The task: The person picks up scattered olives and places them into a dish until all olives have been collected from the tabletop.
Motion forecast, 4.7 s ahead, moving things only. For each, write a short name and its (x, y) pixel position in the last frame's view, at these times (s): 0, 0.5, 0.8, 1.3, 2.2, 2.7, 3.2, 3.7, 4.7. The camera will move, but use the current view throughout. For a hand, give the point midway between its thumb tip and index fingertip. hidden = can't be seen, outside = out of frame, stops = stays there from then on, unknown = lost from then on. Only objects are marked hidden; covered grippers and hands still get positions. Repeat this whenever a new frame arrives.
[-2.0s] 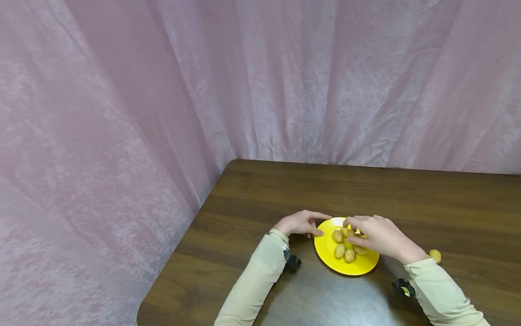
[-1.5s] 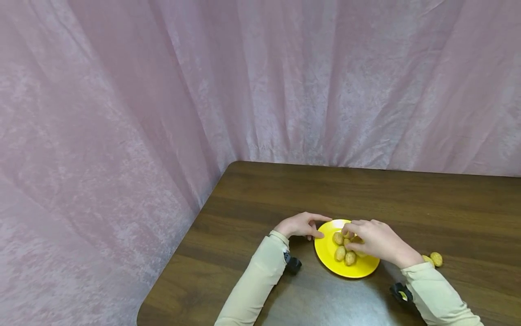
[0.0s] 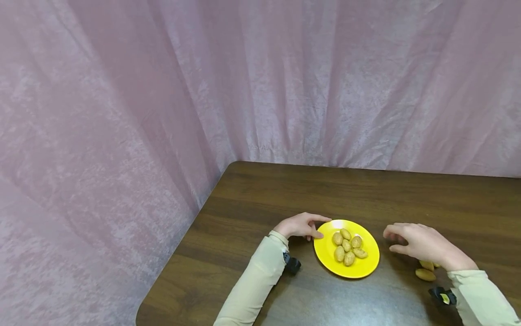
small yellow-green olive: (427, 264) (427, 264) (427, 264) (424, 261) (408, 234) (396, 233) (368, 225) (354, 231) (355, 236)
right hand: (382, 246) (404, 249) (414, 256) (413, 261) (399, 237) (387, 235) (362, 230) (348, 230) (360, 230)

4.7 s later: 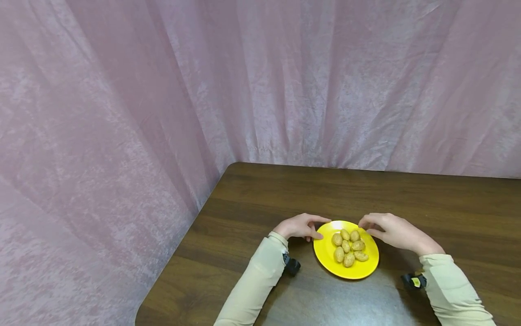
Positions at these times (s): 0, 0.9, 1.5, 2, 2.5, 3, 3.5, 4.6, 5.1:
small yellow-green olive: (435, 260) (435, 260) (433, 260) (430, 256) (415, 244) (389, 234) (360, 230) (332, 242) (331, 246)
right hand: (359, 231) (405, 247) (424, 259) (420, 257) (405, 246) (380, 236) (354, 232) (326, 246) (325, 247)

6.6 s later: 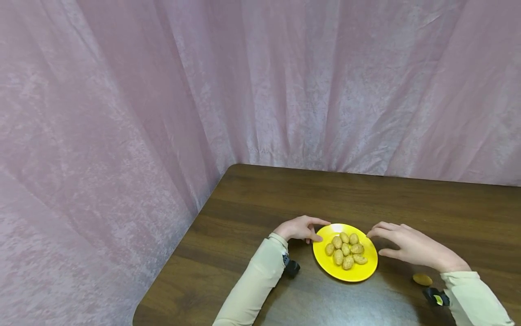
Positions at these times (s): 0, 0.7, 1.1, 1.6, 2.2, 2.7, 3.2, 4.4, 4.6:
small yellow-green olive: (422, 279) (422, 279) (420, 278) (413, 269) (382, 240) (367, 234) (341, 232) (331, 235) (331, 235)
right hand: (368, 246) (401, 271) (409, 278) (404, 270) (375, 242) (360, 237) (336, 232) (336, 228) (343, 228)

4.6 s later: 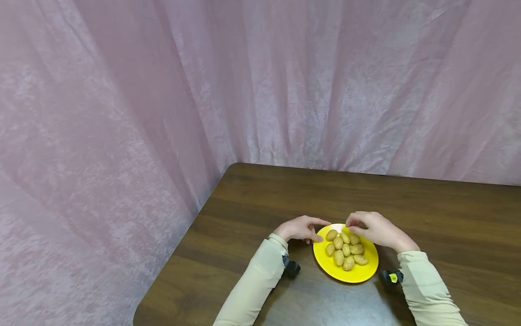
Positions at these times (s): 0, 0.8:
right hand: (344, 229) (366, 248)

